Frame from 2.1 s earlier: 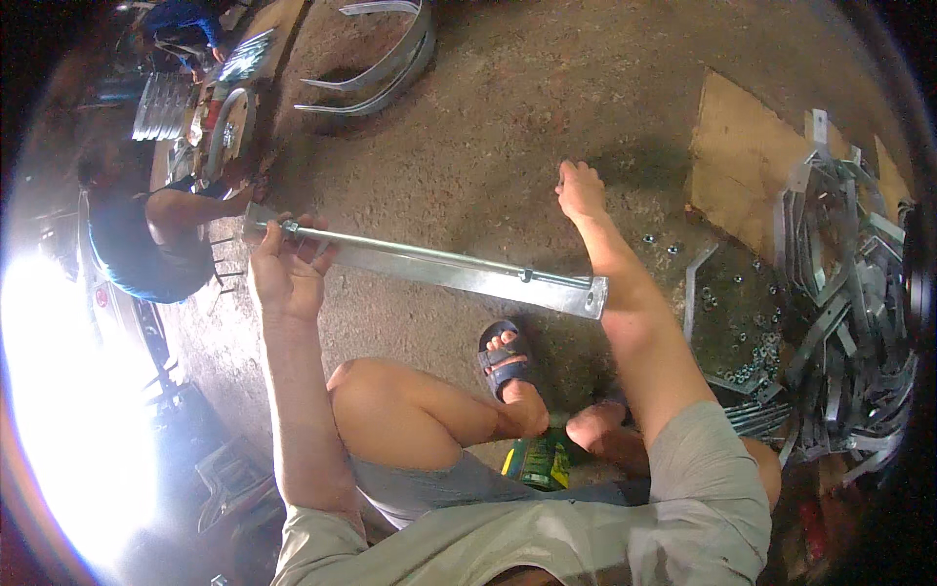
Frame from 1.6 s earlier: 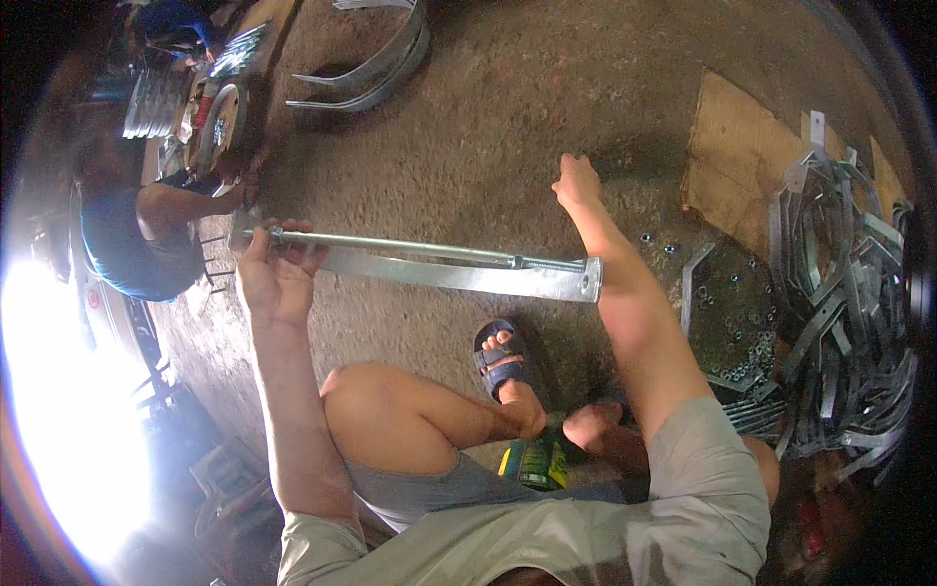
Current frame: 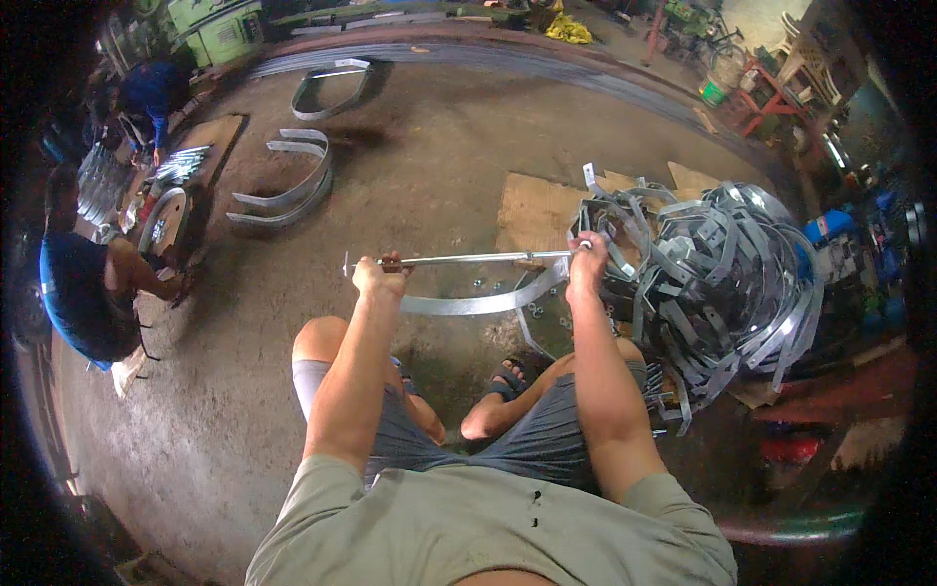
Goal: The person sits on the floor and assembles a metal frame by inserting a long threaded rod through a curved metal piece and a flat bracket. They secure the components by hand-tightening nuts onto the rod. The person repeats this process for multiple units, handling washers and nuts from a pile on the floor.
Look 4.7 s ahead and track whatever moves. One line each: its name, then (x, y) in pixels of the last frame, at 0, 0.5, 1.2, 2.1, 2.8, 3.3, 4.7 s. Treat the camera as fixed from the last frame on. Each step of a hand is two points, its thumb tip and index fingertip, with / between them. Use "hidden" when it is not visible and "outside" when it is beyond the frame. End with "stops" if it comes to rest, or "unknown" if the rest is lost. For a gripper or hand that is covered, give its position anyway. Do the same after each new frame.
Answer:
U-shaped curved metal band: (457, 306) (465, 305) (461, 303) (449, 304) (458, 303) (396, 308) (408, 299)
long threaded steel rod: (463, 259) (471, 251) (458, 250) (453, 249) (450, 254) (423, 266) (425, 255)
small steel hex nut: (529, 255) (534, 246) (529, 240) (516, 242) (529, 244) (514, 243) (520, 248)
left hand: (362, 261)/(373, 258) (370, 253)/(377, 252) (364, 256)/(377, 253) (355, 259)/(366, 256) (417, 259)/(406, 267) (491, 260)/(497, 242) (494, 258)/(504, 246)
right hand: (576, 238)/(575, 234) (587, 243)/(589, 237) (559, 238)/(561, 231) (557, 228)/(564, 228) (558, 230)/(558, 227) (569, 215)/(547, 224) (566, 215)/(550, 232)

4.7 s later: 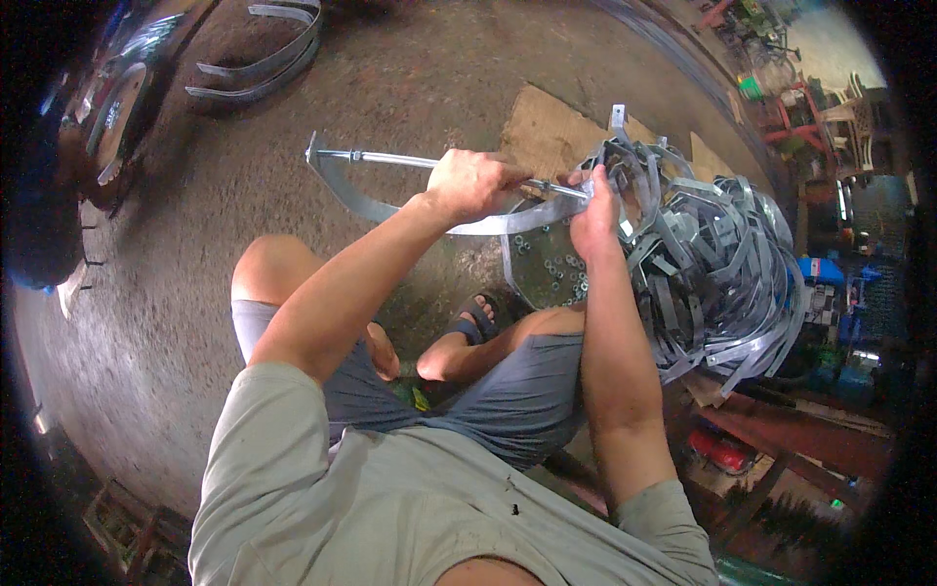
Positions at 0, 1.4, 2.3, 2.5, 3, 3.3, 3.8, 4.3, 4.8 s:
U-shaped curved metal band: (388, 214) (389, 216) (387, 213) (452, 224) (431, 223) (431, 223) (425, 220) (436, 222) (438, 222)
small steel hex nut: (543, 186) (541, 183) (540, 178) (533, 171) (533, 170) (529, 170) stops
left hand: (510, 190)/(524, 177) (515, 194)/(540, 174) (536, 194)/(536, 169) (524, 181)/(528, 167) (506, 178)/(529, 156) (491, 175)/(516, 156) (500, 160)/(508, 139) (502, 180)/(513, 163) (519, 181)/(514, 161)
right hand: (605, 165)/(580, 177) (594, 158)/(564, 163) (610, 157)/(570, 147) (585, 156)/(560, 151) (572, 155)/(547, 152) (563, 155)/(537, 154) (554, 156)/(530, 158) (553, 158)/(529, 158) (558, 154)/(525, 148)

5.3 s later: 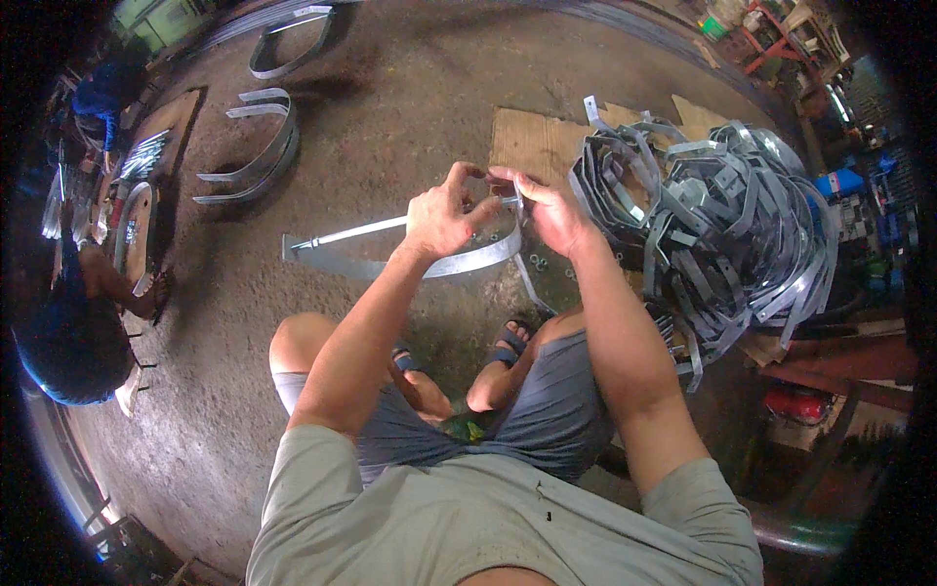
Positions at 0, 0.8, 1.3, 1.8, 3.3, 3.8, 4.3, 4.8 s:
U-shaped curved metal band: (436, 268) (382, 268) (403, 270) (401, 278) (388, 286) (374, 205) (363, 214) (348, 210)
long threaded steel rod: (395, 223) (398, 224) (405, 222) (420, 224) (477, 223) (477, 261) (476, 246) (458, 262)
angular bent flat metal bracket: (534, 297) (534, 297) (534, 297) (534, 297) (534, 297) (534, 297) (534, 297) (554, 323)
left hand: (490, 193)/(474, 177) (496, 214)/(492, 206) (519, 216)/(513, 211) (529, 221)/(522, 204) (459, 139)/(438, 133) (490, 206)/(472, 190) (483, 272)/(479, 279) (458, 289)/(447, 288)
right hand: (519, 174)/(491, 175) (523, 170)/(491, 180) (532, 164)/(516, 186) (545, 177)/(537, 188) (514, 294)/(495, 299) (494, 319)/(462, 331) (506, 304)/(485, 321) (548, 314)/(534, 321)

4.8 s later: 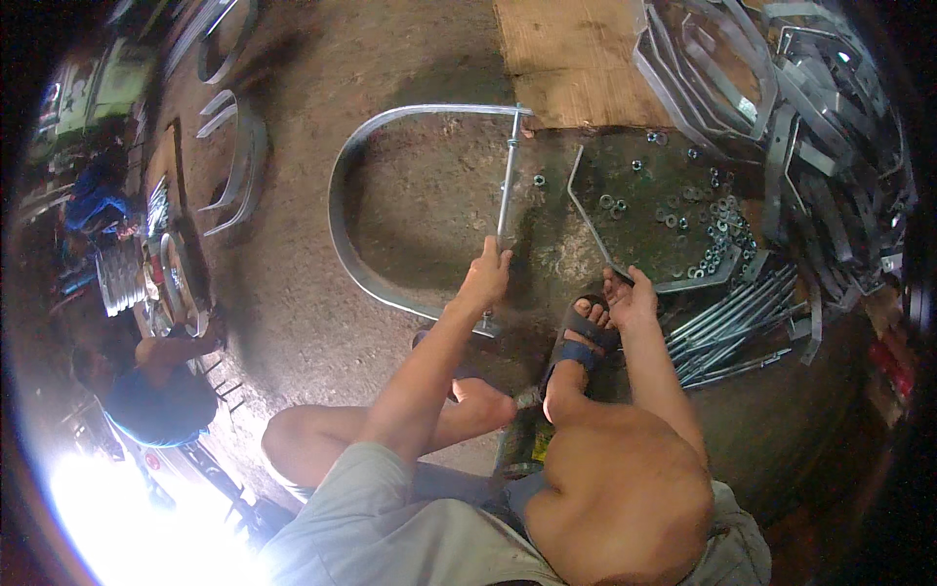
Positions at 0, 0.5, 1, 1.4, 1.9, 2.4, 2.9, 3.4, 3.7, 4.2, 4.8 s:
U-shaped curved metal band: (337, 198) (332, 201) (332, 197) (331, 197) (333, 195) (333, 202) (332, 206) (356, 197) (361, 190) (360, 196) (366, 181)
long threaded steel rod: (504, 212) (500, 217) (501, 211) (501, 206) (503, 210) (502, 217) (500, 222) (538, 202) (541, 203) (539, 195) (545, 192)
angular bent flat metal bracket: (644, 287) (689, 268) (649, 191) (615, 188) (607, 197) (613, 187) (610, 195) (633, 176) (636, 178) (631, 182) (641, 177)
left hand: (509, 252)/(496, 250) (441, 269)/(425, 265) (494, 282)/(484, 278) (495, 279)/(485, 274) (494, 280)/(484, 275) (445, 296)/(428, 292) (463, 329)/(461, 308) (526, 324)/(521, 303) (531, 314)/(534, 260) (538, 321)/(549, 250) (538, 314)/(552, 247)
right hand: (637, 261)/(620, 269) (702, 256)/(697, 255) (648, 205)/(642, 220) (611, 195)/(610, 212) (600, 206)/(600, 218) (606, 203)/(608, 212) (601, 215)/(601, 200) (621, 185)/(622, 164) (621, 182)/(625, 165) (613, 204)/(624, 194) (625, 200)/(633, 172)

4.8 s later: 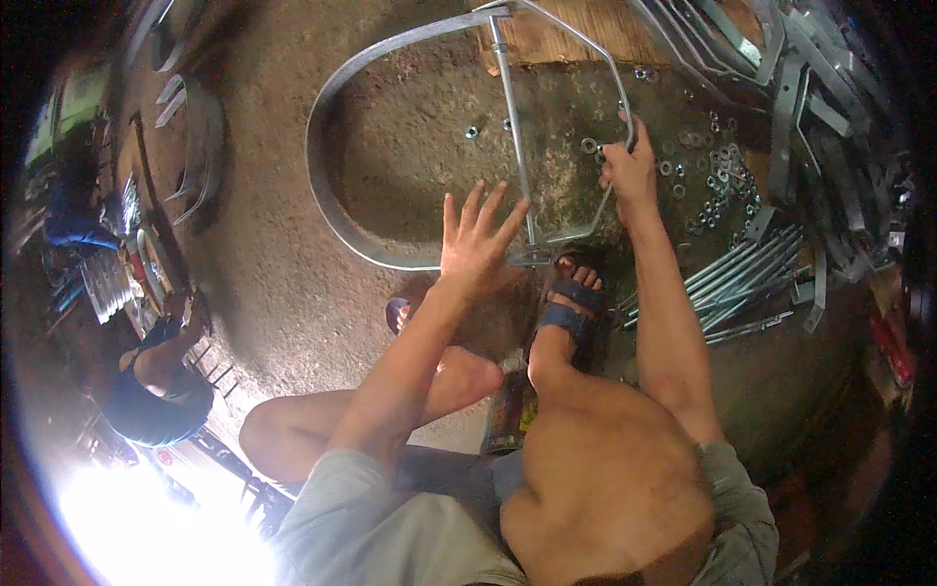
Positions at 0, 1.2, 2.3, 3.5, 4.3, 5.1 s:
U-shaped curved metal band: (315, 146) (316, 136) (318, 119) (334, 97) (346, 80) (285, 107)
long threaded steel rod: (517, 139) (521, 153) (531, 147) (557, 139) (576, 123) (552, 172)
angular bent flat metal bracket: (628, 120) (652, 138) (658, 134) (687, 130) (688, 126) (681, 179)
left hand: (517, 275)/(528, 201) (436, 236)/(394, 255) (440, 233)/(457, 246) (456, 215)/(470, 225) (459, 204)/(484, 220) (415, 208)/(424, 238)
right hand: (611, 146)/(620, 114) (627, 181)/(640, 153) (616, 191)/(632, 169) (620, 212)/(644, 191) (621, 212)/(642, 188) (607, 252)/(612, 239)

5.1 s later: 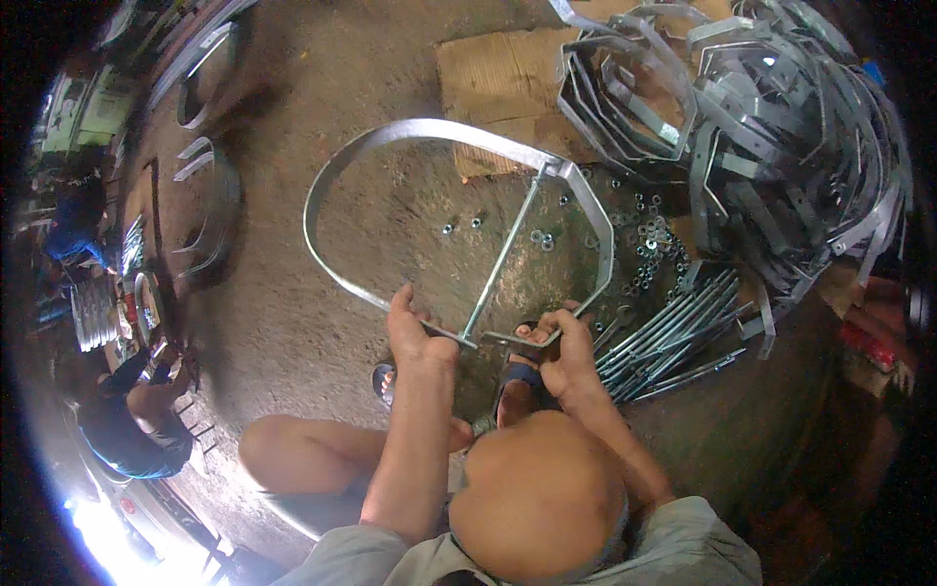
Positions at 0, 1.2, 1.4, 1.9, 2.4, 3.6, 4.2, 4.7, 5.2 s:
U-shaped curved metal band: (319, 190) (335, 108) (336, 108) (273, 129) (247, 221) (252, 223) (258, 219) (261, 176) (255, 189)
long threaded steel rod: (505, 252) hidden hidden (465, 188) hidden hidden (449, 296) (476, 229) (460, 260)
angular bent flat metal bracket: (606, 249) (619, 212) (618, 199) (570, 166) (505, 299) (537, 321) (535, 322) (560, 243) (545, 275)
left hand: (406, 278)/(412, 301) (495, 92)/(433, 135) (495, 89)/(428, 117) (388, 87)/(364, 105) (377, 209)/(321, 224) (409, 199)/(413, 177) (425, 210)/(425, 180) (463, 135)/(472, 107) (439, 154)/(444, 128)
right hand: (551, 311)/(557, 303) (610, 210)/(622, 212) (609, 187)/(614, 174) (552, 185)/(559, 164) (466, 271)/(462, 232) (455, 288)/(478, 267) (456, 288)/(477, 282) (498, 175)/(516, 195) (482, 225)/(494, 230)

